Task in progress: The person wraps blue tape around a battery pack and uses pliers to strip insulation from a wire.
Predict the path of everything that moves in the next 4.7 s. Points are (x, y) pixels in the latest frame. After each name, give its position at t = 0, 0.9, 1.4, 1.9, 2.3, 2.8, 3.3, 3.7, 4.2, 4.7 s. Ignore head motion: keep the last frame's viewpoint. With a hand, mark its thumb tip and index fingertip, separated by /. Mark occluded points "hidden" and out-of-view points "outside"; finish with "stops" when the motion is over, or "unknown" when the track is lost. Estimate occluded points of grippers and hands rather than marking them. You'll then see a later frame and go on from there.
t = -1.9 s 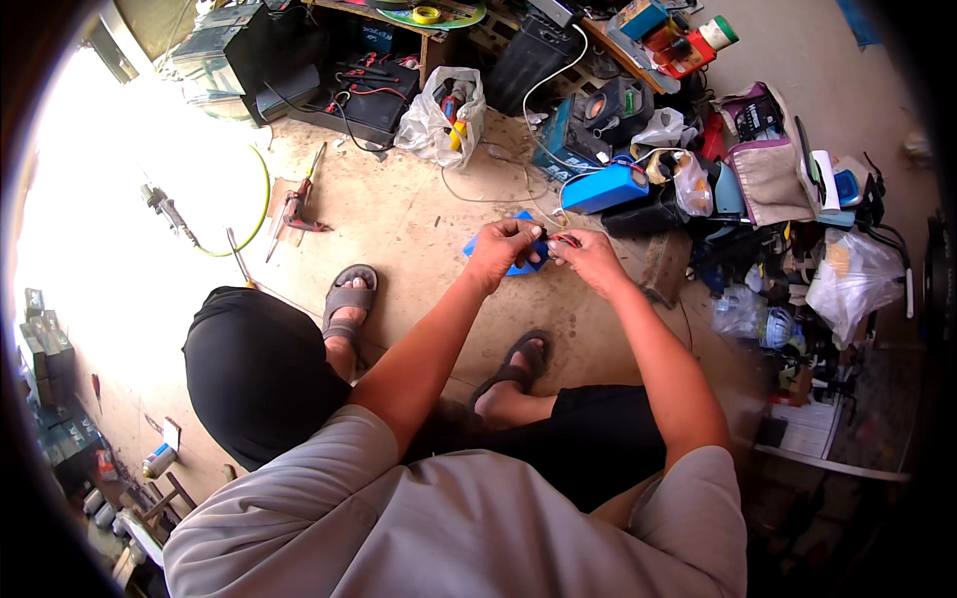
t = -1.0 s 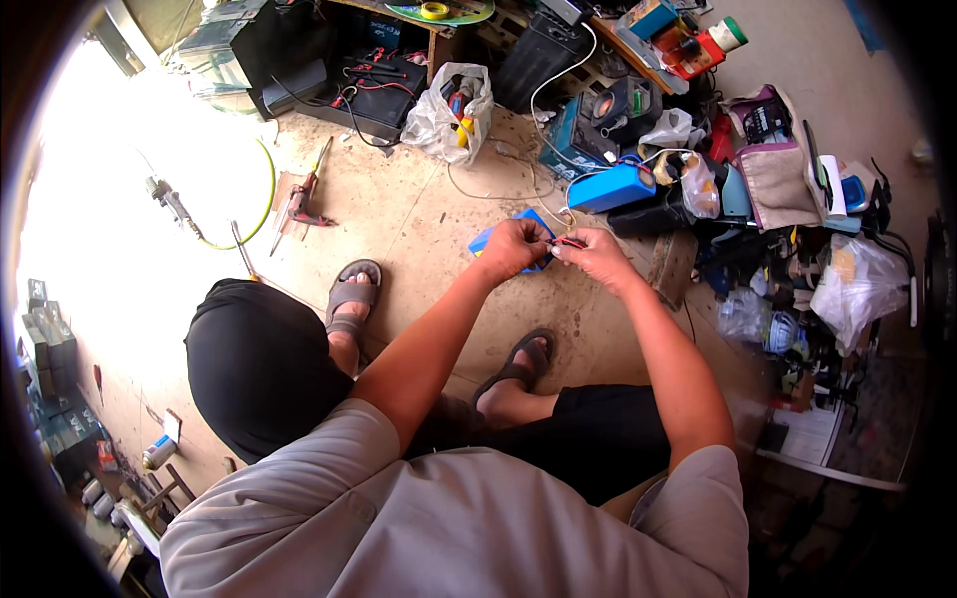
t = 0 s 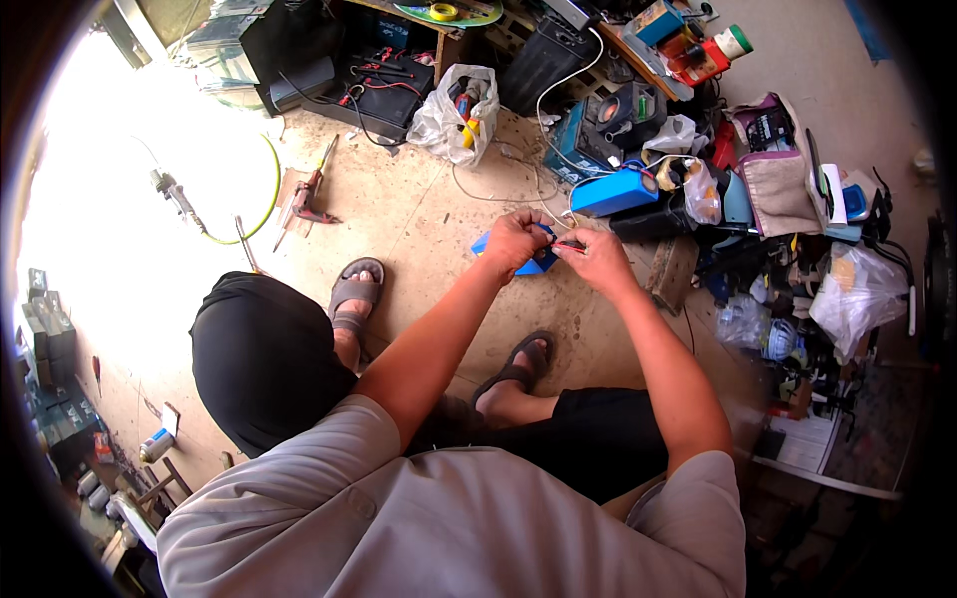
scrap of black electrical tape: (544, 233) (527, 204) (551, 244) (554, 246) (553, 246) (552, 247) (551, 248) (552, 244) hidden hidden
left hand: (549, 237)/(550, 224) (530, 212)/(532, 198) (542, 246)/(551, 241) (543, 245)/(554, 243) (546, 250)/(553, 249) (548, 251)/(554, 249) (538, 246)/(547, 237) (544, 248)/(552, 240) (546, 251)/(552, 248) (549, 241)/(554, 242)

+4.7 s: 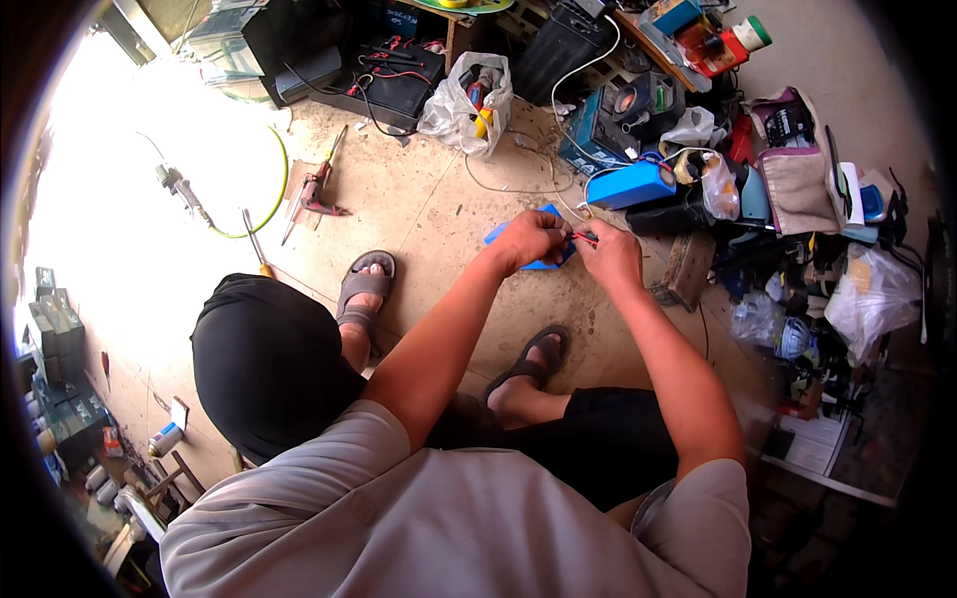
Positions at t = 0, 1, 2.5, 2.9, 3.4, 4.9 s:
left hand: (565, 235)/(570, 236) (559, 222)/(557, 207) (556, 239)/(552, 237) (557, 243)/(557, 237) (554, 242)/(560, 232) (558, 222)/(560, 217)

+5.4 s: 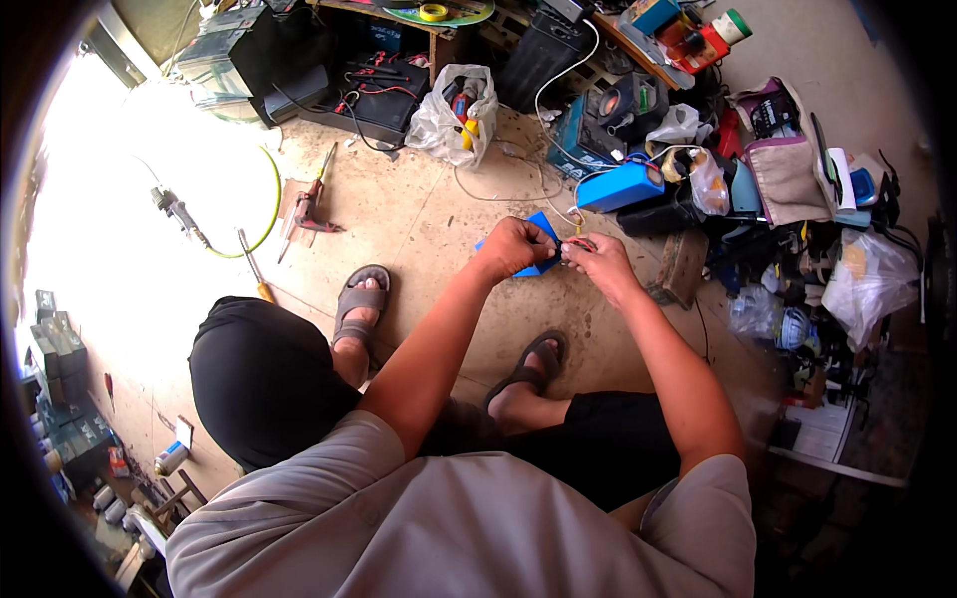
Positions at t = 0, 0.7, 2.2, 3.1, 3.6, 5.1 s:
scrap of black electrical tape: (555, 247) (553, 242) (551, 238) hidden hidden (531, 217)
left hand: (550, 252)/(550, 251) (545, 246)/(547, 241) (549, 244)/(550, 237) (547, 250)/(549, 243) (552, 237)/(556, 236) (535, 216)/(536, 211)

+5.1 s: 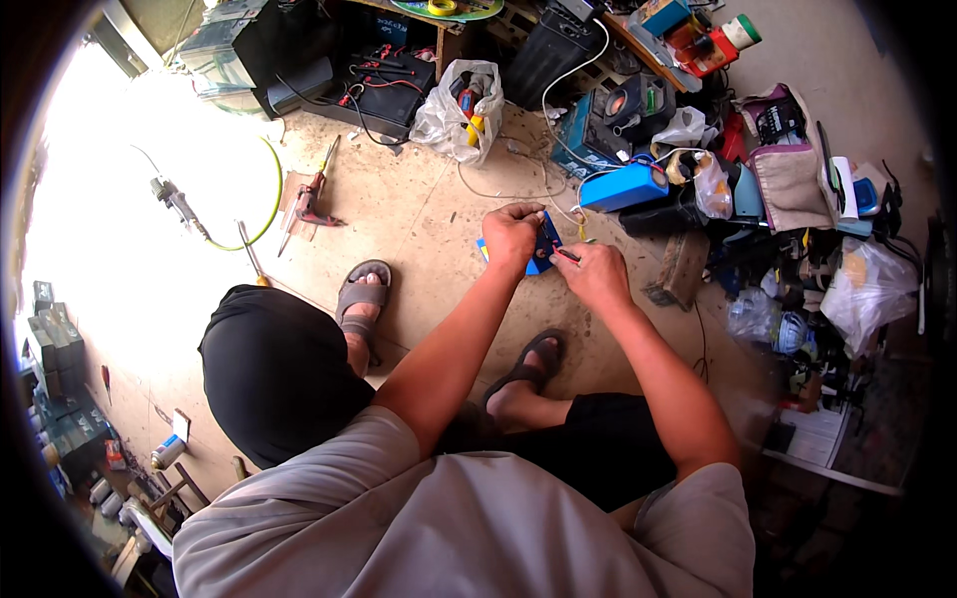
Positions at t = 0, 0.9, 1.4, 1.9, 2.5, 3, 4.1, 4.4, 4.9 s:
blue battery pack with red and black leads: (531, 250) (529, 252) (531, 245) (525, 264) (517, 247) (521, 253) (529, 241) (510, 252) (511, 251)
scrap of black electrical tape: (535, 215) (553, 218) (520, 207) (471, 120) (504, 215) (503, 214) hidden hidden hidden
left hand: (540, 215)/(541, 210) (562, 222)/(564, 218) (523, 205)/(511, 197) (482, 123)/(471, 116) (506, 211)/(506, 208) (509, 214)/(507, 213) (533, 506)/(575, 485) (477, 582)/(490, 541) unknown
right hand: (556, 259)/(564, 253) (556, 259)/(560, 258) (549, 257)/(554, 256) (567, 280)/(571, 273) (557, 262)/(560, 254) (549, 256)/(551, 250) (554, 257)/(553, 247) (550, 254)/(551, 243) (547, 249)/(547, 240)

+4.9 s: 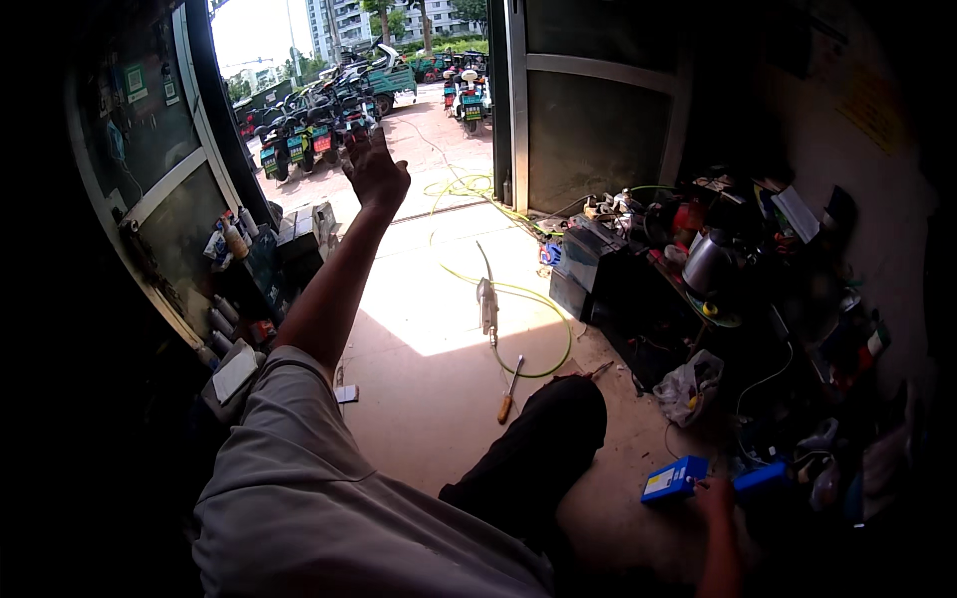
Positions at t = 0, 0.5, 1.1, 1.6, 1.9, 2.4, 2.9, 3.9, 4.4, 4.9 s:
left hand: (423, 167)/(398, 138) (712, 409)/(720, 403) (694, 477)/(699, 477) (696, 468)/(694, 468) (698, 469)/(692, 463) (702, 462)/(690, 474) (697, 467)/(693, 465) (696, 474)/(696, 475) stops

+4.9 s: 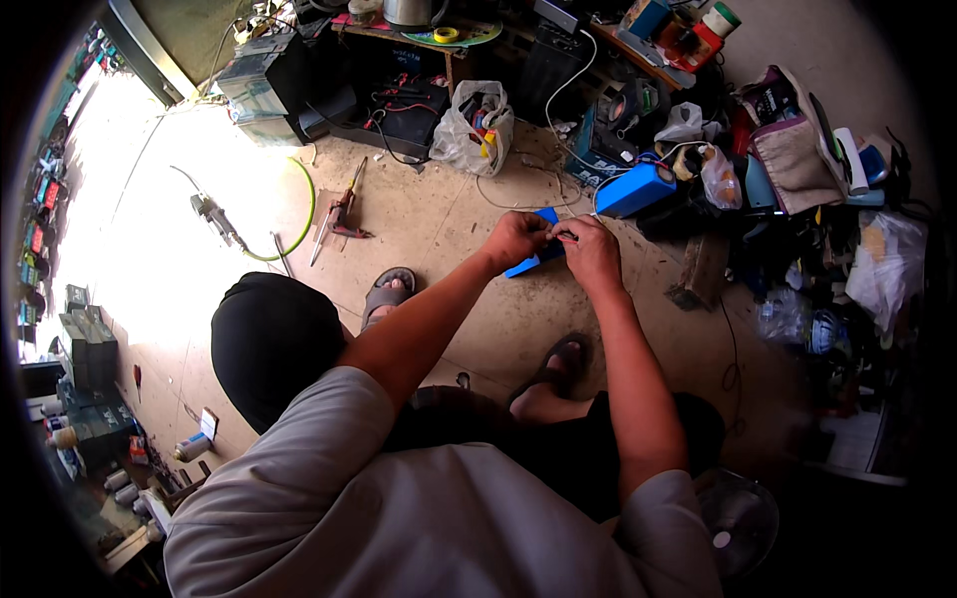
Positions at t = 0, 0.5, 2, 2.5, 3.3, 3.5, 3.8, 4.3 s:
left hand: (550, 237)/(552, 236) (556, 237)/(552, 235) (545, 218)/(547, 227) (552, 228)/(552, 230) (554, 238)/(551, 238) (553, 238)/(551, 238) (548, 229)/(554, 225) (540, 205)/(540, 214)

